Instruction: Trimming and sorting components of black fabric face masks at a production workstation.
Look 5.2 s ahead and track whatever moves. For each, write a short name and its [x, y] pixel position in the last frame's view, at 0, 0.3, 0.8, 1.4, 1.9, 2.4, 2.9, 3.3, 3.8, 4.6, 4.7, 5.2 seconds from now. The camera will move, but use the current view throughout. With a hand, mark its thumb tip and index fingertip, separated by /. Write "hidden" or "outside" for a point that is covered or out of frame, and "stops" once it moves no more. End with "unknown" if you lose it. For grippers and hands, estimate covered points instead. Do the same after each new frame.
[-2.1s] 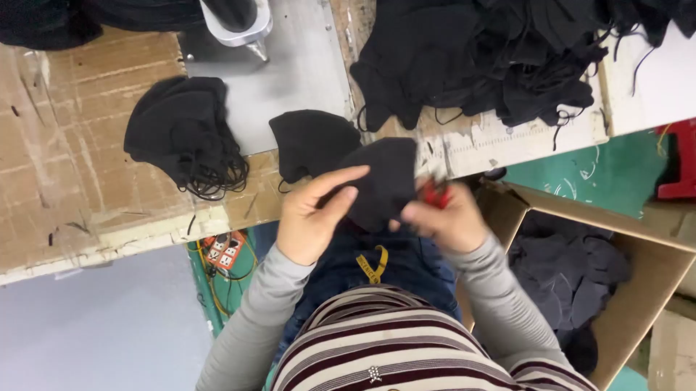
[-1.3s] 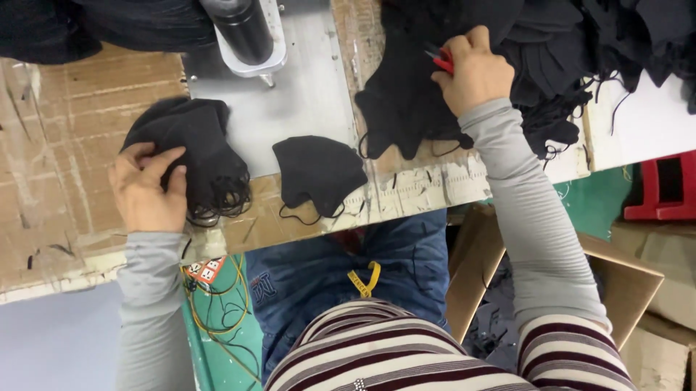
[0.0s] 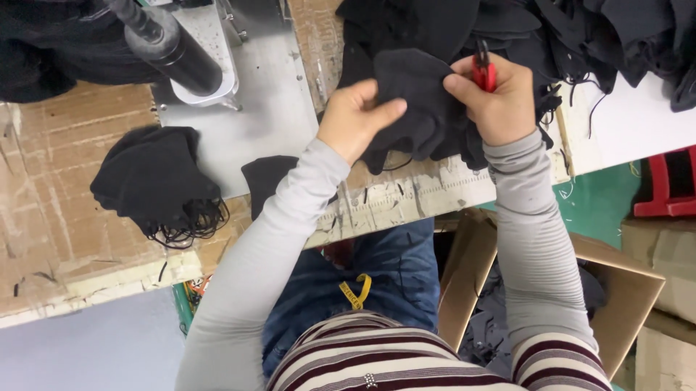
red thread snips: [484, 67] [547, 95] [570, 276] [434, 79] [535, 204] [527, 240] [572, 320] [407, 121] [437, 169] [411, 220] [411, 183] [434, 132]
black fabric face mask: [415, 100] [457, 105] [535, 247] hidden hidden hidden hidden hidden hidden hidden hidden hidden
black fabric face mask: hidden hidden [400, 87] [417, 67] [461, 198] [496, 215] [527, 306] hidden hidden hidden hidden hidden
black fabric face mask: hidden hidden hidden hidden [348, 133] [348, 133] [348, 133] [357, 132] [389, 169] [331, 149] [310, 167] [293, 179]
black fabric face mask: hidden hidden hidden hidden hidden hidden hidden hidden [356, 96] [356, 96] [356, 96] [381, 110]
left hand: [399, 101]/[402, 94] [391, 161]/[398, 153] [471, 288]/[459, 297] [377, 266]/[379, 249] [444, 203]/[440, 191] [454, 229]/[443, 234] [383, 275]/[382, 264] [381, 273]/[383, 258] [403, 180]/[388, 141] [309, 160]/[309, 158] [287, 168]/[281, 150] [287, 174]/[269, 144]
right hand: [448, 80]/[453, 78] [504, 94]/[512, 88] [552, 263]/[556, 265] [427, 92]/[448, 50] [501, 199]/[506, 194] [502, 234]/[507, 232] [564, 304]/[570, 313] [392, 127]/[414, 101] [409, 180]/[408, 168] [392, 224]/[385, 225] [390, 186]/[388, 176] [414, 126]/[414, 116]

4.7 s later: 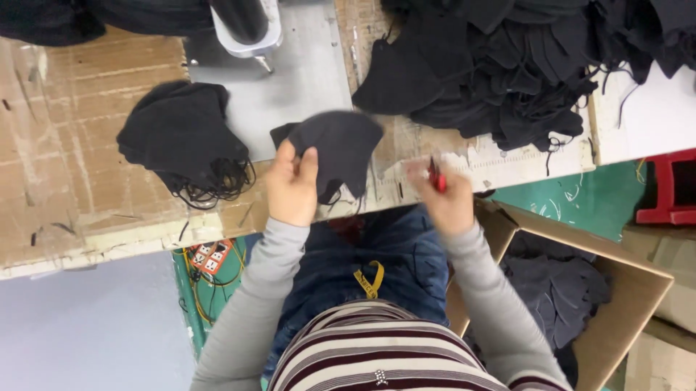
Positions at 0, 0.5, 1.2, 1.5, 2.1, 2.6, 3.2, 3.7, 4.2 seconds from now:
red thread snips: [436, 175] [467, 124] [482, 202] [435, 200] [463, 211] [442, 227] [443, 93] [521, 88] [458, 189]
black fabric face mask: [338, 150] [323, 159] [307, 153] [307, 153] [307, 153] [307, 153] hidden hidden hidden
black fabric face mask: [397, 78] [423, 94] [434, 132] [442, 135] [407, 154] [411, 164] [322, 157] [300, 151] [300, 151]
black fabric face mask: hidden hidden [421, 55] [421, 55] [421, 55] [421, 55] [427, 45] [435, 111] [430, 111]
left hand: [313, 150]/[307, 130] [313, 155]/[299, 122] [402, 157]/[398, 165] [408, 165]/[406, 170] [391, 164]/[400, 142] [381, 170]/[389, 144] [303, 162]/[285, 134] [407, 137]/[394, 149] [407, 140]/[395, 154]
right hand: [414, 177]/[413, 166] [447, 116]/[448, 105] [514, 188]/[483, 176] [427, 208]/[434, 180] [458, 219]/[466, 191] [441, 225]/[445, 201] [457, 94]/[452, 78] [484, 106]/[481, 100] [456, 178]/[450, 159]

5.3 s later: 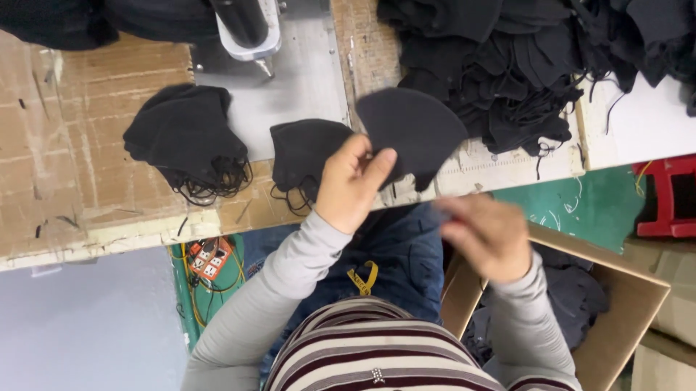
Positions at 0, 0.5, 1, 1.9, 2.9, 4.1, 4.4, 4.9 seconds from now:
red thread snips: [451, 220] [443, 191] [438, 196] [514, 5] [493, 96] [489, 135] [456, 199] [425, 204]
black fabric face mask: [411, 133] [405, 136] [404, 143] [323, 155] [303, 152] stops
black fabric face mask: hidden hidden hidden hidden [391, 83] [423, 140] [420, 133] [421, 140]
left hand: [391, 155]/[384, 160] [383, 152]/[387, 146] [381, 158]/[386, 148] [309, 166]/[275, 128] [369, 93]/[369, 105] [396, 158]/[393, 136] [401, 152]/[402, 137] [405, 162]/[407, 143]
right hand: [432, 241]/[429, 216] [437, 202]/[444, 174] [431, 208]/[439, 179] [495, 25]/outside [468, 94]/[470, 87] [455, 144]/[459, 144] [458, 202]/[450, 180] [416, 215]/[427, 186]

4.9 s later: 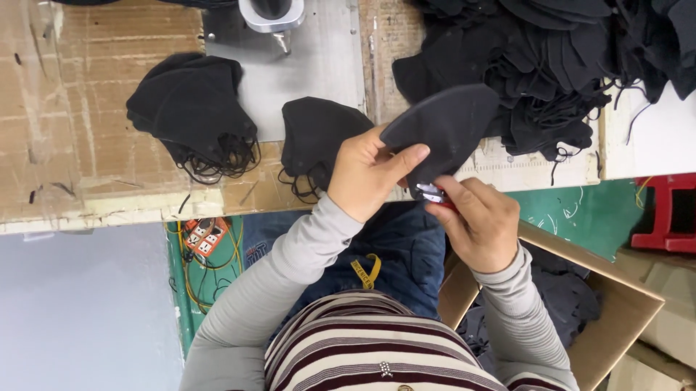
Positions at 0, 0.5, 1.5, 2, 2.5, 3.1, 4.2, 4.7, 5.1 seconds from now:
red thread snips: [437, 197] [575, 182] [435, 201] [447, 120] [534, 115] [562, 145] [568, 305] [589, 303] [580, 275]
black fabric face mask: [440, 130] [459, 158] [408, 134] [335, 137] [330, 129] stops
black fabric face mask: [427, 67] [427, 67] [427, 67] [446, 70] [445, 123] [430, 126] [528, 275] [553, 255] [563, 221]
left hand: [422, 152]/[425, 132] [435, 156]/[435, 134] [393, 135]/[399, 115] [321, 135]/[286, 90] [417, 138]/[393, 156] [404, 145]/[398, 149] [445, 178]/[448, 170] [515, 277]/[517, 237] [543, 243]/[537, 216]
right hand: [427, 207]/[442, 178] [545, 177]/[548, 150] [431, 212]/[440, 178] [460, 119]/[459, 107] [495, 118]/[497, 114] [528, 126]/[528, 126] [548, 290]/[549, 300] [563, 284]/[570, 280] [551, 259]/[553, 261]

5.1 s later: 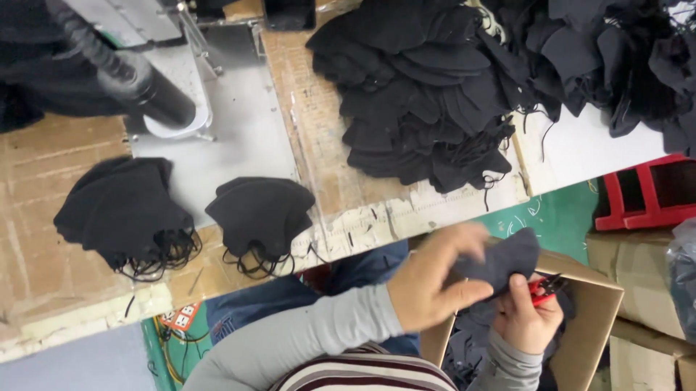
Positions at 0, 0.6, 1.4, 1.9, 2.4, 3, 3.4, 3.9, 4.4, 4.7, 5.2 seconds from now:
red thread snips: [544, 289] [518, 265] [493, 189] [428, 90] [487, 116] [413, 178] [387, 180] [357, 48] [368, 99] [352, 101] [387, 62]
bunch of black face masks: [359, 46] [359, 46] [358, 57] [321, 120] [332, 132] [262, 146] stops
black fabric face mask: hidden hidden hidden hidden [338, 141] [321, 130] [276, 212] [260, 218] [276, 219] stops
black fabric face mask: hidden hidden hidden hidden hidden hidden hidden [334, 114] [333, 129] [333, 128] [339, 103]
left hand: [485, 291]/[476, 260] [458, 276]/[441, 302] [359, 81]/[363, 47] [322, 166]/[329, 134] [343, 153]/[329, 108] [317, 153]/[315, 135] [262, 218]/[246, 203] [265, 212]/[233, 177] [272, 219]/[262, 178] [269, 214]/[252, 171] [267, 212]/[249, 170]
right hand: [514, 277]/[517, 279] [495, 257]/[500, 259] [489, 185]/[493, 149] [428, 99]/[431, 67] [467, 119]/[469, 101] [390, 194]/[383, 189] [365, 187]/[361, 181] [342, 65]/[349, 54] [353, 108]/[360, 84] [344, 121]/[351, 92] [369, 84]/[375, 61]

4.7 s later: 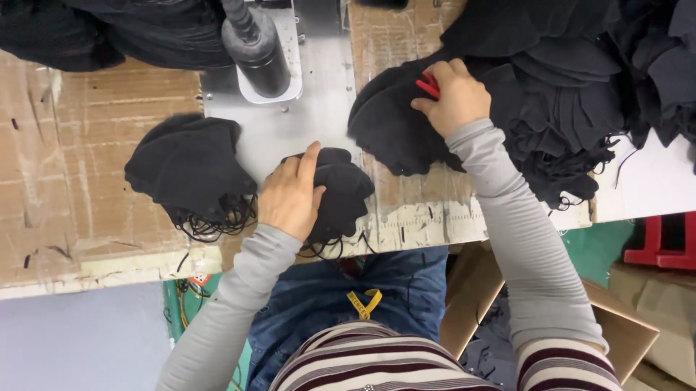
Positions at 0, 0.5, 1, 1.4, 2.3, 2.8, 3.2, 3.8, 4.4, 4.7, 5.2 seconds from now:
red thread snips: [428, 86] [492, 51] [525, 96] [430, 75] [583, 87] [455, 215] [518, 267] [467, 180] [491, 52] [549, 82] [446, 209]
black fabric face mask: [400, 112] [425, 87] [427, 143] [327, 185] [299, 175] [299, 175] [299, 175] hidden hidden hidden hidden
black fabric face mask: hidden hidden hidden [403, 118] [452, 145] [484, 180] [511, 219] [328, 196] [297, 210] stops
black fabric face mask: hidden hidden hidden hidden hidden hidden [399, 116] [399, 116] [407, 104] [438, 130] [440, 142]
left hand: [322, 190]/[316, 143] [320, 188]/[313, 141] [357, 183]/[315, 94] [314, 183]/[298, 148] [417, 147]/[420, 126] [440, 171]/[445, 150] [450, 200]/[457, 175] [305, 178]/[279, 147] [327, 152]/[302, 119] [411, 148]/[398, 157] [427, 167]/[414, 174]
right hand: [414, 106]/[429, 76] [465, 72]/[477, 48] [475, 123]/[485, 100] [417, 86]/[429, 53] [560, 101]/[545, 82] [448, 224]/[459, 196] [525, 262]/[522, 243] [435, 189]/[426, 180] [462, 70]/[468, 66] [504, 91]/[506, 78] [438, 219]/[448, 190]

